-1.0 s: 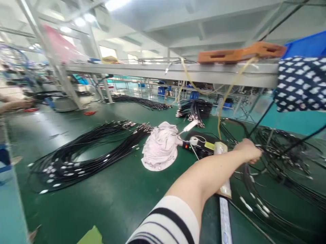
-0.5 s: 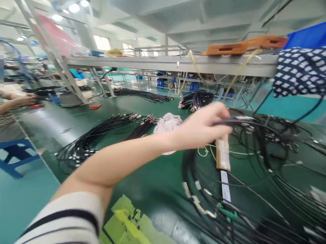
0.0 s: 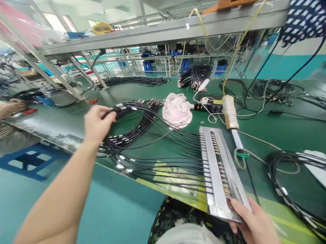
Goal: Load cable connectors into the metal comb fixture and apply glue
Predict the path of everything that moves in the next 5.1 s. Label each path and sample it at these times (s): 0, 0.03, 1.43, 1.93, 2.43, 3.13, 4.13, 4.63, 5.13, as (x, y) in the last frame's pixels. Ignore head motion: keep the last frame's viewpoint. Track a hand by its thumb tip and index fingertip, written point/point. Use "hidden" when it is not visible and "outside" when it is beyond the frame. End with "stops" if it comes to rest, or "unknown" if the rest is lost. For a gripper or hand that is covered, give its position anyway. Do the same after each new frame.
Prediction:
bundle of black cables with white labels: (130, 139) (131, 139) (138, 143) stops
metal comb fixture with hinged lid: (222, 171) (219, 173) (216, 178) (215, 145) (216, 153) (215, 163) (214, 153) (214, 153) (213, 170)
glue dispenser with yellow tube: (233, 123) (233, 123) (233, 123) (233, 123) (233, 123) (233, 123) (233, 110) (230, 105) (229, 105)
left hand: (115, 111)/(113, 107) (119, 115)/(117, 111) (211, 168)/(210, 150) (211, 164)/(214, 164) unknown

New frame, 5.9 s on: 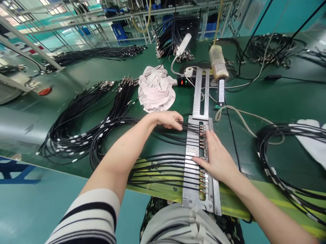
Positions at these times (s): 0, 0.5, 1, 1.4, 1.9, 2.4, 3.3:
bundle of black cables with white labels: (120, 139) (123, 136) (120, 137) (123, 136) (126, 143) (128, 141) (126, 158)
metal comb fixture with hinged lid: (201, 163) (200, 162) (200, 160) (200, 162) (200, 161) (199, 161) (198, 156)
left hand: (183, 130)/(177, 125) (183, 116)/(177, 119) (178, 138)/(177, 137) (184, 146)/(181, 142) (174, 144)/(174, 141) (179, 169)/(176, 161) (171, 183)/(176, 183)
right hand: (193, 156)/(206, 129) (193, 155)/(207, 129) (193, 156)/(204, 130) (194, 165)/(206, 131) (194, 165)/(206, 131) (201, 190)/(209, 150) (201, 196)/(207, 156)

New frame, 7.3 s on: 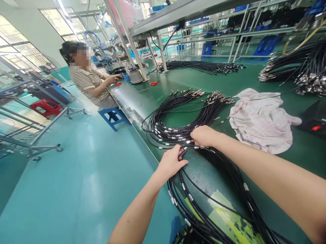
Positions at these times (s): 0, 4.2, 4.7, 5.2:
bundle of black cables with white labels: (214, 183) (225, 165) stops

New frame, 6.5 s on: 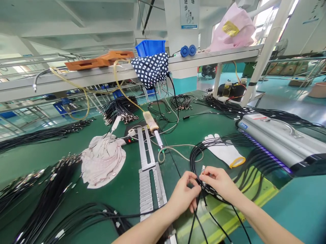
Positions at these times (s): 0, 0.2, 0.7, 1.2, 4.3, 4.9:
single black cable with metal connector: (196, 210) (195, 210) (194, 210) (192, 211) (158, 206) (119, 196)
left hand: (202, 188)/(197, 181) (199, 176)/(197, 169) (201, 170)/(199, 173) (196, 173)/(197, 175) (148, 211)/(149, 210) (124, 183)/(129, 184)

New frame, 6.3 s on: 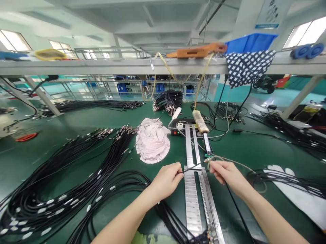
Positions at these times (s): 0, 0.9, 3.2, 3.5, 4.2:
single black cable with metal connector: (186, 170) (173, 172) hidden hidden outside
left hand: (182, 174)/(180, 179) (174, 181)/(171, 182) unknown
right hand: (210, 160)/(212, 171) (176, 137)/(179, 151) outside unknown

